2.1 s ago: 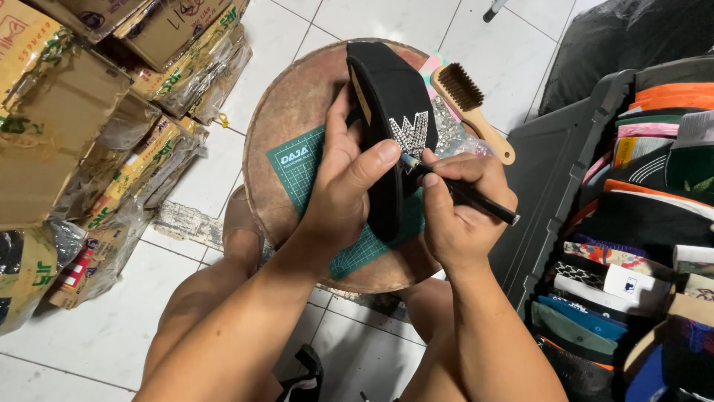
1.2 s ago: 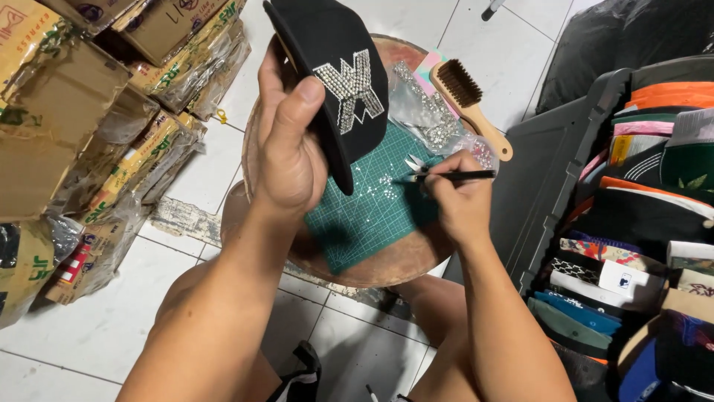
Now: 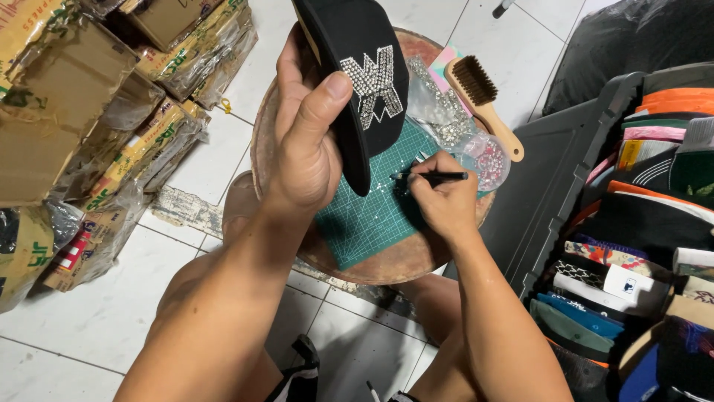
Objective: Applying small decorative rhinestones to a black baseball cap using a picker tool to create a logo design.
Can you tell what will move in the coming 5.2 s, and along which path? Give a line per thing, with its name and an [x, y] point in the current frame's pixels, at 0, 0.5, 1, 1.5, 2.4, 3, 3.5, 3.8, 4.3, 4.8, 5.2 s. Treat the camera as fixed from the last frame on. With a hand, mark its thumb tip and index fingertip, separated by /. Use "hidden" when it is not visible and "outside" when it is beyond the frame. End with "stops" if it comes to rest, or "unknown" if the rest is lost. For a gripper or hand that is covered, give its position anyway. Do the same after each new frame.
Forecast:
black baseball cap with rhinestone logo: [359, 74] [360, 75] [363, 78] [365, 80] [369, 81] [372, 83] [403, 108] [414, 118] [420, 110] stops
black rhinestone picker pen with blue tip: [433, 176] [447, 167] [432, 172] [465, 160] [430, 173] [463, 163] [492, 164] [516, 158] [492, 172] [488, 174] [484, 179]
left hand: [339, 81]/[317, 12] [343, 85]/[319, 19] [348, 87]/[328, 20] [351, 91]/[330, 22] [356, 90]/[337, 24] [361, 94]/[335, 25] [391, 114]/[367, 54] [401, 125]/[385, 66] [417, 138]/[389, 65] [424, 145]/[388, 66] [426, 149]/[391, 66]
right hand: [418, 177]/[415, 175] [430, 169]/[429, 169] [418, 174]/[414, 174] [453, 161]/[456, 161] [416, 177]/[414, 178] [468, 161]/[470, 164] [502, 162]/[495, 160] [504, 156]/[506, 160] [468, 156]/[474, 163] [459, 156]/[467, 162] [456, 159]/[461, 165]

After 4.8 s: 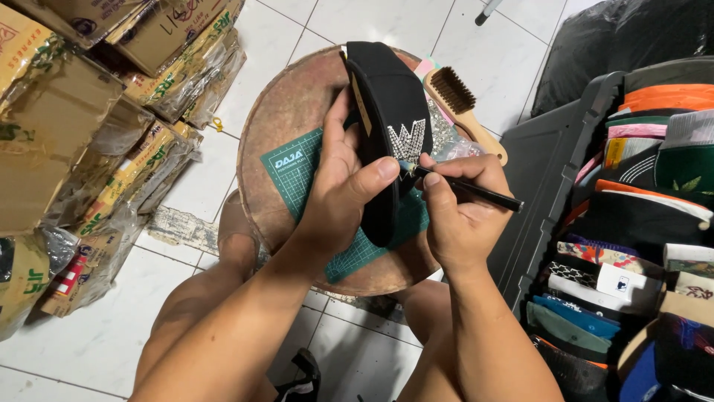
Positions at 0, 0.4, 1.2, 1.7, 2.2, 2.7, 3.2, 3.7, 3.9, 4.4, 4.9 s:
black baseball cap with rhinestone logo: [390, 125] [390, 125] [384, 123] [327, 90] [321, 89] [305, 78] [264, 72] [259, 90] [276, 89] [274, 91] [282, 133]
black rhinestone picker pen with blue tip: [460, 185] [457, 190] [487, 176] [455, 162] [468, 165] [480, 149] [499, 152] [492, 141] [474, 147] [494, 142] [516, 157]
left hand: [390, 162]/[357, 86] [392, 166]/[359, 85] [378, 153]/[352, 76] [297, 107]/[284, 44] [290, 107]/[272, 39] [258, 89]/[241, 19] [200, 97]/[228, 50] [171, 133]/[193, 77] [189, 130]/[211, 71] [194, 136]/[216, 78] [252, 210]/[217, 182]
right hand: [430, 169]/[439, 174] [428, 172]/[434, 177] [463, 171]/[468, 169] [470, 156]/[448, 167] [437, 174]/[462, 160] [436, 164]/[465, 150] [446, 158]/[484, 149] [482, 138]/[459, 157] [485, 140]/[461, 166] [499, 140]/[475, 164] [476, 154]/[464, 168]

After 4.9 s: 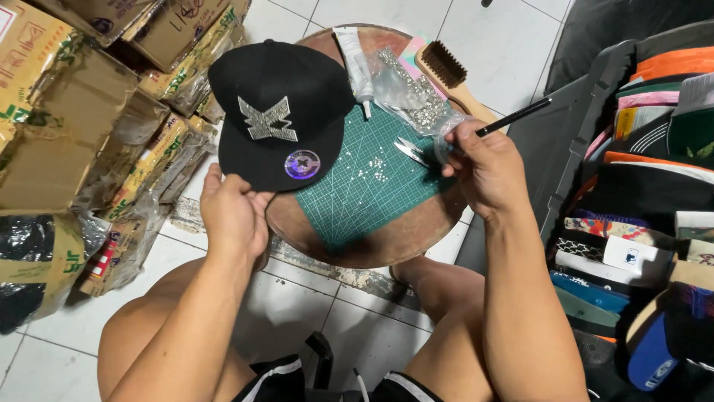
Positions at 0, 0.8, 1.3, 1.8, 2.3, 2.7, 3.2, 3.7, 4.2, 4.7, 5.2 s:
black rhinestone picker pen with blue tip: [500, 123] [458, 145] [442, 144] [449, 147] [461, 139] [438, 145] [419, 148] [420, 156] [411, 157] [415, 155] [420, 153]
left hand: [250, 185]/[220, 163] [355, 175]/[354, 162] [401, 171]/[402, 168] [389, 171]/[395, 184] [385, 192]/[383, 216] [414, 286]/[393, 294] [389, 297]/[392, 299] [373, 266]/[383, 277] [179, 105]/[196, 142] [167, 110]/[177, 105] [162, 101]/[169, 102]
right hand: [460, 122]/[451, 137] [446, 147]/[438, 151] [428, 148]/[418, 152] [423, 155]/[423, 158] [437, 140]/[439, 146] [414, 152]/[414, 146] [404, 155]/[403, 150] [410, 160]/[403, 158] [398, 160]/[394, 159] [406, 159]/[401, 159] [410, 158]/[407, 158]

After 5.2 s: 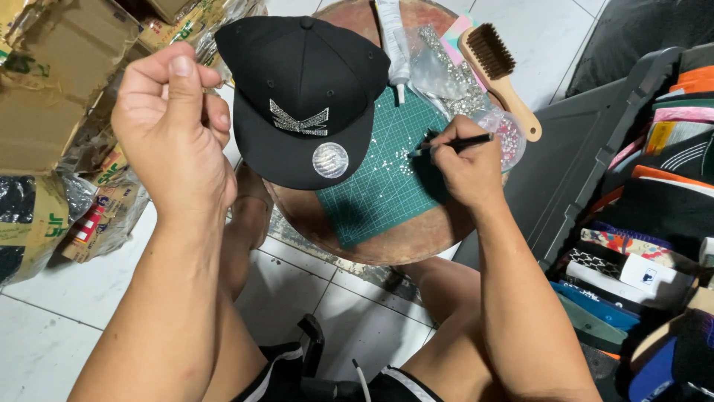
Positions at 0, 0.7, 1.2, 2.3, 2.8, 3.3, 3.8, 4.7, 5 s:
black baseball cap with rhinestone logo: [302, 97] [302, 97] [302, 97] [306, 75] [301, 34] [339, 47] [402, 72] [408, 69] [410, 67]
black rhinestone picker pen with blue tip: [452, 145] [448, 150] [465, 142] [496, 138] [499, 140] [534, 131] [520, 149] [484, 176] [484, 178]
left hand: [180, 55]/[187, 57] [144, 80]/[164, 93] [185, 121]/[189, 121] [278, 126]/[255, 127] [294, 107]/[269, 79] [323, 116]/[303, 28] [403, 134]/[391, 46] [434, 204]/[397, 56] [447, 219]/[403, 61]
right hand: [440, 149]/[437, 149] [436, 153]/[430, 153] [451, 144]/[451, 145] [513, 135]/[497, 135] [520, 134]/[503, 132] [538, 136]/[528, 126] [498, 139]/[502, 140] [446, 156]/[456, 152] [447, 158]/[455, 155]

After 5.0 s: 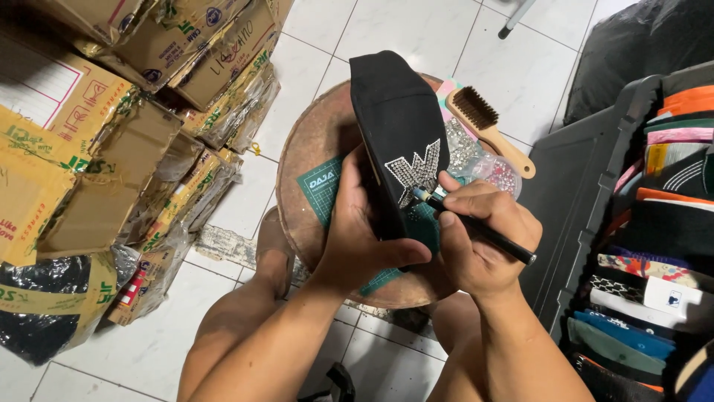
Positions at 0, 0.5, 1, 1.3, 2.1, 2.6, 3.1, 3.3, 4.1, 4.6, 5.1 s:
black baseball cap with rhinestone logo: [398, 143] [399, 143] [398, 145] [397, 151] [396, 151] [380, 157] [334, 115] [312, 104] [325, 111] [323, 112] [332, 113]
black rhinestone picker pen with blue tip: [473, 224] [470, 226] [469, 224] [475, 222] [473, 221] [548, 188] [518, 180] [491, 184] [444, 199] [442, 199] [483, 183]
left hand: [441, 266]/[393, 137] [445, 266]/[394, 141] [432, 259]/[390, 143] [411, 232]/[383, 143] [411, 234]/[383, 141] [339, 165]/[368, 119] [283, 147]/[310, 99] [257, 136]/[286, 78] [290, 130]/[306, 75] [294, 130]/[307, 81] [305, 133]/[313, 84]
right hand: [439, 211]/[447, 206] [437, 210]/[444, 206] [438, 212]/[444, 209] [444, 210]/[450, 206] [441, 207]/[446, 202] [537, 185]/[538, 177] [500, 180]/[506, 167] [475, 183]/[476, 180] [432, 199]/[428, 198] [432, 199]/[427, 197] [470, 184]/[473, 182]

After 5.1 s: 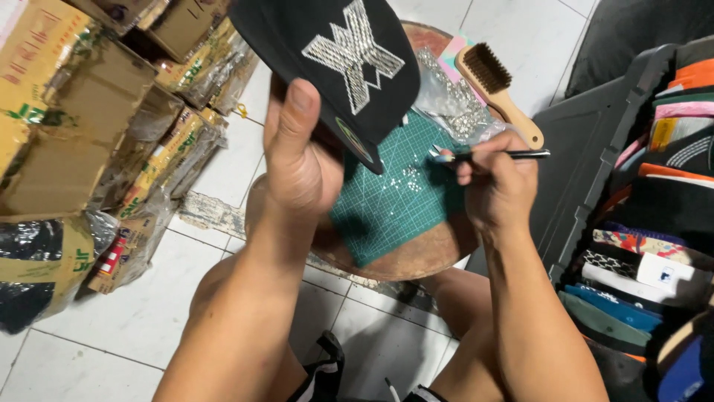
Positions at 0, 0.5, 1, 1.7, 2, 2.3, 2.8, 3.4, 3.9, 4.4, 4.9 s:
black baseball cap with rhinestone logo: [337, 65] [334, 68] [336, 69] [336, 69] [338, 69] [341, 70] [344, 70] [353, 69] [385, 104] [399, 113] [406, 119]
black rhinestone picker pen with blue tip: [493, 155] [451, 164] [446, 168] [467, 158] [455, 166] [451, 168] [456, 165] [487, 163] [516, 160] [488, 191] [480, 213]
left hand: [307, 86]/[314, 28] [312, 86]/[312, 27] [320, 92]/[307, 29] [320, 94]/[306, 29] [322, 92]/[306, 31] [325, 90]/[311, 29] [328, 95]/[316, 33] [338, 92]/[326, 35] [348, 106]/[360, 58] [381, 137]/[377, 86] [392, 159]/[376, 89]
right hand: [478, 156]/[482, 154] [439, 165]/[437, 166] [434, 170]/[429, 169] [457, 161]/[453, 159] [443, 167]/[439, 167] [439, 170]/[434, 170] [444, 166]/[440, 166] [511, 162]/[495, 160] [522, 165]/[507, 154] [460, 177]/[472, 176] [453, 196]/[460, 195]

